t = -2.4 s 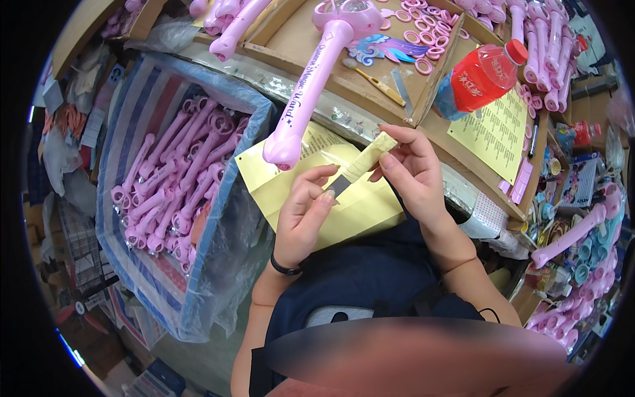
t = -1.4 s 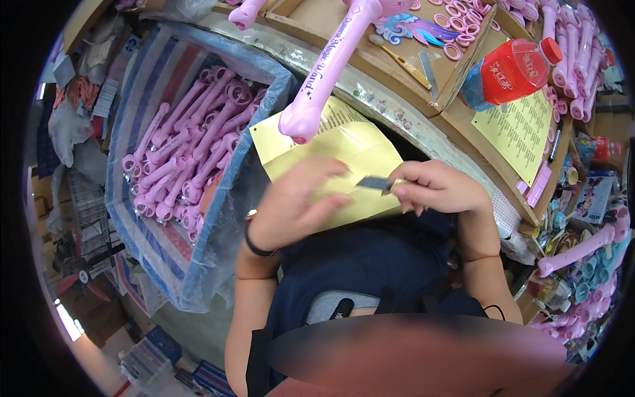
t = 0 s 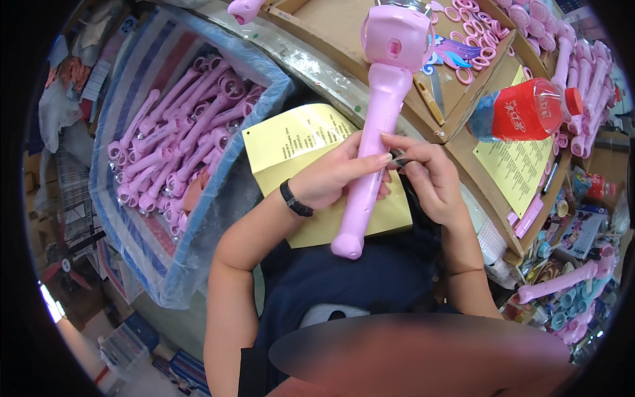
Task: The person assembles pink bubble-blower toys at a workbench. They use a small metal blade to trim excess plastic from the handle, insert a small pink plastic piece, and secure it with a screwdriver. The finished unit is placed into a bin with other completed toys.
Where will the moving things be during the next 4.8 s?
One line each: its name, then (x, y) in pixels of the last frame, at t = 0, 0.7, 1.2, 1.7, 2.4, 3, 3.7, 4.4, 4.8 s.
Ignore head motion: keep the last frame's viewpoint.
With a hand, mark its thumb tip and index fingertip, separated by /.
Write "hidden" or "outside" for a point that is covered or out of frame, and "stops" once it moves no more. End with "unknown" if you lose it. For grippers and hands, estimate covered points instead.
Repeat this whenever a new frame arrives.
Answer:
metal blade with yellow wrapped handle: (400, 162) (419, 137) (408, 140) (408, 139) (405, 139) (490, 163) hidden hidden (486, 179)
pink bubble wand toy: (379, 129) (383, 138) (387, 141) (389, 141) (388, 142) (371, 135) (384, 133) (373, 133) (370, 138)
pink plastic battery cover: hidden hidden hidden hidden hidden (363, 174) (370, 167) (377, 159) (373, 158)
left hand: (384, 157)/(388, 141) (384, 155)/(395, 151) (391, 161)/(396, 151) (397, 164)/(396, 150) (396, 164)/(396, 154) (352, 146)/(385, 150) (367, 195)/(383, 169) (349, 157)/(370, 162) (347, 162)/(368, 166)
right hand: (407, 163)/(400, 153) (422, 147)/(423, 135) (416, 149)/(415, 136) (419, 151)/(415, 135) (419, 146)/(417, 133) (494, 173)/(497, 168) (530, 138)/(530, 136) (428, 233)/(425, 231) (424, 227)/(418, 224)

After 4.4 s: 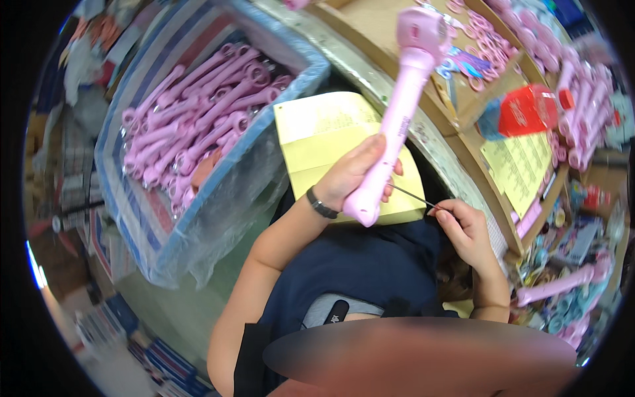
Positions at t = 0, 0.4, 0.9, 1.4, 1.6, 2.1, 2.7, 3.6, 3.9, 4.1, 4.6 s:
pink bubble wand toy: (399, 117) (402, 119) (404, 119) (405, 119) (405, 119) (406, 123) (409, 126) (419, 125) (415, 116) (414, 107) (352, 39)
small screwdriver: (427, 202) (425, 197) (426, 199) (426, 199) (426, 199) (430, 195) (428, 202) (410, 214) (417, 213) (456, 140) (467, 122)
pink plastic battery cover: (400, 141) (397, 140) (397, 139) (397, 139) (397, 140) (399, 144) (402, 147) (418, 147) (411, 137) (412, 129) (442, 122)
left hand: (376, 135)/(392, 145) (375, 139)/(391, 147) (377, 139)/(391, 151) (374, 137)/(391, 149) (375, 139)/(392, 151) (383, 144)/(393, 146) (387, 147)/(396, 153) (417, 160)/(417, 155) (398, 139)/(410, 143) (391, 117)/(408, 136) (327, 40)/(366, 46)
right hand: (441, 215)/(437, 215) (437, 208)/(430, 208) (444, 194)/(429, 220) unknown

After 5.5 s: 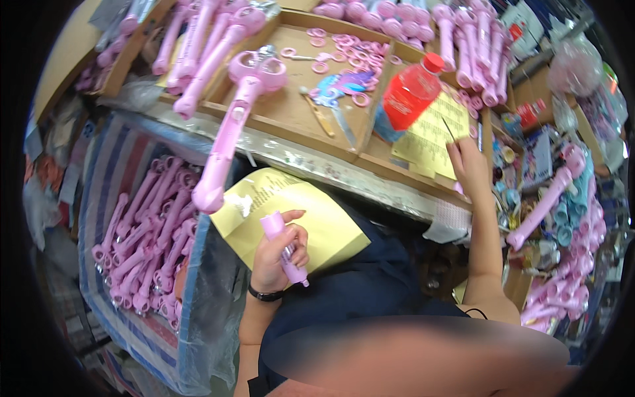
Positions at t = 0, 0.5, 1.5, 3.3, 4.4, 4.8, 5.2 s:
metal blade with yellow wrapped handle: (412, 167) (410, 166) (314, 219) (304, 220) (314, 217) (309, 219) (312, 207)
small screwdriver: (452, 137) (441, 144) stops
pink plastic battery cover: (283, 248) (298, 247) (332, 238) (333, 233) (319, 257) (309, 255) (296, 246)
left hand: (289, 229)/(299, 213) (302, 231)/(307, 214) (336, 243)/(328, 209) (337, 242)/(327, 211) (326, 239)/(327, 222) (316, 243)/(313, 221) (299, 235)/(293, 203)
right hand: (449, 147)/(455, 152) (416, 176)/(417, 163) (347, 227)/(345, 220) (342, 230)/(340, 221) (323, 222)/(318, 226) (318, 215)/(314, 215) (324, 209)/(324, 199)

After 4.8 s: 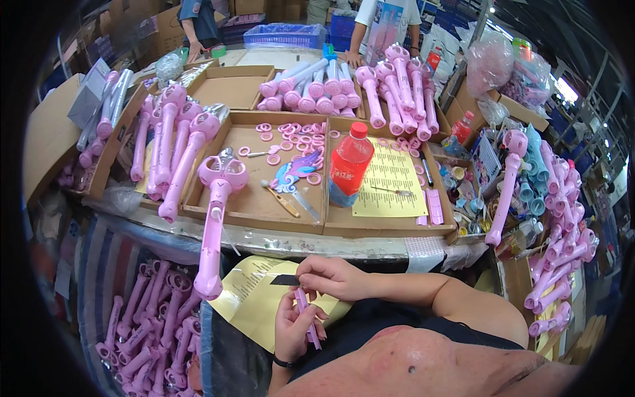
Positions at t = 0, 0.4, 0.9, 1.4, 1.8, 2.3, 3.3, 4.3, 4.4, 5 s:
metal blade with yellow wrapped handle: (296, 281) (300, 270) (307, 259) (306, 257) (305, 269) (304, 271) (306, 276) stops
pink plastic battery cover: (308, 318) (294, 313) (295, 304) (303, 299) (303, 299) (303, 298) (306, 304) stops
left hand: (310, 306)/(302, 290) (294, 303)/(281, 279) (286, 295)/(281, 270) (297, 292)/(294, 267) (303, 292)/(289, 268) (305, 293)/(293, 269) (307, 298)/(306, 278) stops
right hand: (303, 280)/(301, 282) (307, 274)/(305, 268) (313, 259)/(311, 256) (312, 260)/(310, 253) (311, 273)/(307, 264) (310, 274)/(306, 266) (311, 276)/(310, 272) (309, 278)/(305, 269) (309, 279)/(305, 270) (310, 277)/(310, 272)

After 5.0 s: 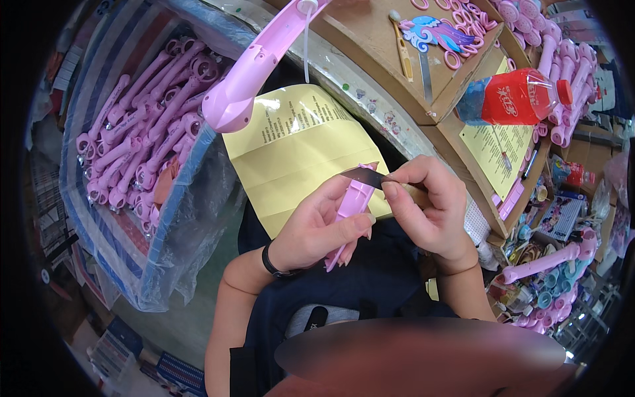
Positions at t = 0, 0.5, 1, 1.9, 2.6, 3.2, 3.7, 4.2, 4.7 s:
metal blade with yellow wrapped handle: (382, 181) (382, 180) (384, 181) (362, 168) (348, 170) (334, 164) (339, 160) (346, 162) (336, 184)
pink plastic battery cover: (350, 209) (349, 209) (350, 210) (325, 213) (320, 207) (310, 219) (313, 217) (311, 208) (314, 185)
left hand: (369, 217)/(369, 170) (367, 215)/(368, 169) (368, 217)/(370, 171) (338, 188)/(353, 170) (336, 190)/(349, 164) (322, 169)/(338, 179) (324, 170)/(334, 184) (322, 179)/(345, 155) (331, 192)/(339, 160)
right hand: (388, 188)/(394, 182) (385, 187)/(392, 182) (386, 190)/(389, 178) (363, 180)/(371, 166) (360, 179)/(349, 169) (348, 169)/(332, 160) (352, 168)/(336, 162) (363, 169)/(344, 162) (344, 187)/(331, 179)

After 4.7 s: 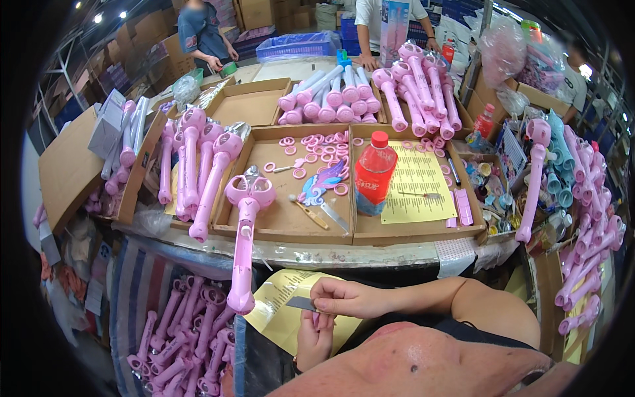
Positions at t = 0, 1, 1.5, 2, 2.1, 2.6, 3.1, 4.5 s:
metal blade with yellow wrapped handle: (313, 306) (325, 304) (323, 299) (320, 301) (319, 302) (320, 304) (322, 306) (325, 301)
pink plastic battery cover: (316, 319) (334, 327) (328, 329) (327, 329) (327, 330) (326, 329) (329, 330) (331, 320)
left hand: (328, 316)/(320, 297) (324, 317)/(355, 325) (300, 312)/(344, 320) (298, 308)/(339, 323) (299, 309)/(340, 324) (299, 308)/(340, 320) (303, 310)/(340, 321) (338, 320)/(335, 303)
right hand: (315, 304)/(311, 306) (319, 297)/(318, 302) (321, 291)/(317, 298) (319, 296)/(317, 301) (320, 296)/(317, 301) (319, 297)/(316, 302) (321, 300)/(318, 305) (331, 297)/(325, 300)

